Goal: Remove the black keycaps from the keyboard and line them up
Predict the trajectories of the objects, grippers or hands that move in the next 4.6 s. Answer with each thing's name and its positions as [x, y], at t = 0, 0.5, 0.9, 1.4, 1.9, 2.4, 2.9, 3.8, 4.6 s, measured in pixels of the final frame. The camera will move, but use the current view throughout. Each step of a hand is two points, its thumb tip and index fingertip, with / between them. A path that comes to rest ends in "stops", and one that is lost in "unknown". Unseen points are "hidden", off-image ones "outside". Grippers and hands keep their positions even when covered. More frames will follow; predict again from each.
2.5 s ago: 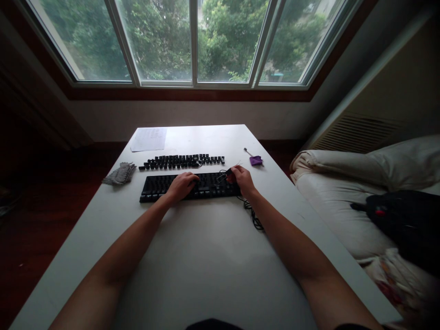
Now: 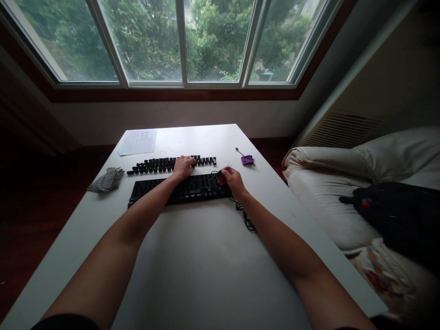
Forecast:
wire keycap puller: [220, 173] [220, 173] [220, 170] [226, 171] [218, 172] [222, 174] [229, 175] [220, 175] [219, 177]
black keycap: hidden hidden hidden [221, 180] [221, 180] [221, 181] [224, 183] [213, 182] [211, 184]
left hand: [193, 169]/[196, 165] [193, 168]/[196, 164] [201, 176]/[203, 174] [212, 200]/[215, 191] [208, 201]/[210, 193] [208, 202]/[209, 193] [209, 201]/[209, 193] [207, 187]/[212, 184] [206, 186]/[210, 186]
right hand: [221, 169]/[221, 173] [221, 169]/[221, 173] [221, 168]/[222, 170] [226, 170]/[226, 173] [217, 176]/[219, 178] [222, 177]/[222, 178] [231, 173]/[230, 175] [220, 177]/[219, 178] [220, 179]/[218, 180]

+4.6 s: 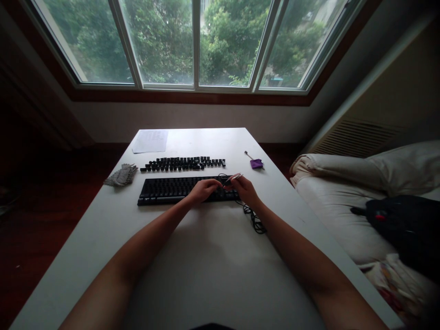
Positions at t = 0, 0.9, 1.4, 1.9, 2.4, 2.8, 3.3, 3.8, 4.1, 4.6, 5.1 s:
wire keycap puller: [231, 179] [229, 180] [232, 179] [231, 180] [231, 180] [231, 180] [232, 180] [232, 180] [232, 179] [241, 176] [242, 175]
black keycap: [223, 185] [215, 180] [209, 167] [209, 164] [206, 162] [206, 165] [208, 166] stops
left hand: [217, 186]/[221, 187] [216, 181]/[215, 181] [207, 172]/[210, 168] [207, 168]/[210, 165] [206, 164]/[208, 162] [206, 167]/[208, 165] [208, 169]/[210, 166] [207, 169]/[208, 166] [208, 168]/[209, 165] [221, 180]/[222, 179] [231, 198]/[234, 191]
right hand: [232, 180]/[230, 181] [232, 182]/[229, 182] [234, 180]/[231, 181] [234, 181]/[230, 182] [233, 182]/[230, 182] [233, 182]/[230, 182] [233, 182]/[230, 182] [233, 182]/[229, 182] [235, 180]/[231, 181] [244, 171]/[245, 176] [242, 174]/[243, 177]

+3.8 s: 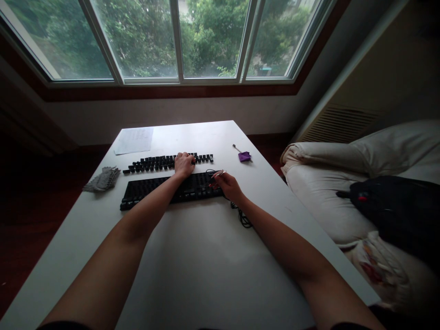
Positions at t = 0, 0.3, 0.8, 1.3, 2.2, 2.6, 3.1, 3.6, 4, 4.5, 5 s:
wire keycap puller: [216, 176] [216, 175] [226, 171] [227, 170] [223, 172] [228, 172] [223, 175] [230, 172] [228, 171] [222, 171] [223, 171]
black keycap: hidden hidden hidden [224, 180] [224, 180] [225, 180] [221, 181] [225, 179] [221, 177] [215, 177] [200, 170]
left hand: [193, 166]/[195, 163] [194, 165]/[195, 161] [207, 177]/[208, 175] [217, 194]/[219, 186] [216, 195]/[218, 186] [216, 194]/[219, 186] [216, 194]/[218, 186] [216, 194]/[218, 187] [214, 188]/[216, 180] [210, 183]/[215, 179] [200, 173]/[203, 168]
right hand: [216, 178]/[214, 178] [218, 176]/[216, 176] [228, 166]/[230, 170] [226, 168]/[228, 171] [223, 174]/[224, 176] [228, 173]/[227, 173] [222, 179]/[221, 180] [232, 171]/[231, 172] [231, 170]/[229, 171] [221, 174]/[221, 175] [224, 171]/[224, 173]

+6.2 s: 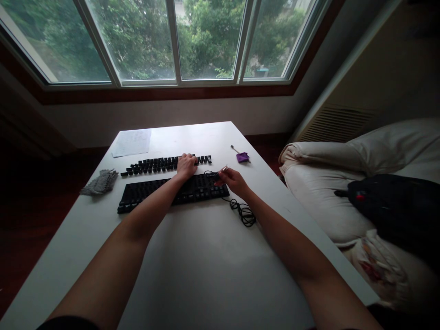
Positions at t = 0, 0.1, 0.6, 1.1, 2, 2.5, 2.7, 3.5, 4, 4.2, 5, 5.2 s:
wire keycap puller: [220, 173] [220, 173] [221, 173] [185, 178] [136, 179] [132, 182] [131, 185] [130, 191] [127, 193] [123, 196] [129, 198] [130, 198]
left hand: [196, 166]/[197, 164] [196, 166]/[197, 164] [188, 168]/[189, 164] [126, 201]/[129, 197] [129, 205]/[131, 198] [128, 202]/[130, 200] [128, 203]/[130, 200] [128, 203]/[130, 201] [128, 203]/[129, 202] [127, 203]/[128, 203] [129, 203]/[130, 200] [129, 202]/[131, 198]
right hand: [220, 174]/[219, 177] [220, 174]/[219, 177] [222, 172]/[222, 174] [184, 180]/[184, 177] [135, 186]/[130, 179] [129, 183]/[131, 182] [129, 184]/[132, 186] [130, 190]/[130, 194] [125, 194]/[128, 196] [119, 204]/[126, 200] [127, 198]/[129, 196] [127, 198]/[129, 196]

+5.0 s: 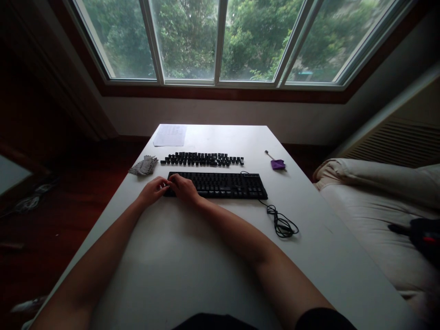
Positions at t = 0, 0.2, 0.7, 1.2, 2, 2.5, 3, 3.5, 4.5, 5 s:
wire keycap puller: [170, 182] [172, 183] [178, 179] [180, 176] [186, 164] [196, 160] [199, 164] [201, 168] [180, 173] [181, 176]
black keycap: [167, 187] [168, 186] [162, 174] [162, 167] stops
left hand: [168, 188]/[169, 185] [169, 187]/[169, 184] [159, 177]/[159, 173] [161, 167]/[161, 165] [160, 167]/[160, 163] [159, 167]/[159, 163] [154, 168]/[154, 166] [160, 175]/[161, 171] [176, 194]/[176, 185] [176, 194]/[175, 182]
right hand: [170, 183]/[170, 181] [170, 182]/[171, 181] [176, 180]/[176, 179] [180, 179]/[178, 176] [187, 167]/[191, 160] [196, 163]/[195, 159] [201, 160]/[205, 159] [204, 162]/[206, 163] [181, 175]/[178, 174] [179, 178]/[179, 178]

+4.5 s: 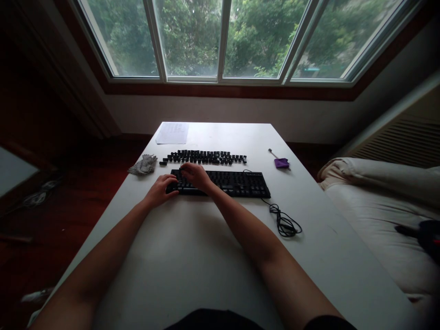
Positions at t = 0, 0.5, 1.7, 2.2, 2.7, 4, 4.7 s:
black keycap: hidden [179, 188] [180, 185] [179, 182] [177, 180] [170, 162] [169, 163]
left hand: [178, 191]/[178, 183] [177, 191]/[177, 180] [177, 186]/[179, 183] [175, 184]/[177, 179] [175, 182]/[178, 177] [170, 165]/[171, 162] [169, 165]/[170, 161]
right hand: [183, 173]/[180, 171] [181, 176]/[180, 176] [185, 180]/[187, 179] [184, 179]/[185, 177] [184, 178]/[186, 175] [188, 177]/[190, 174] [189, 174]/[191, 171]

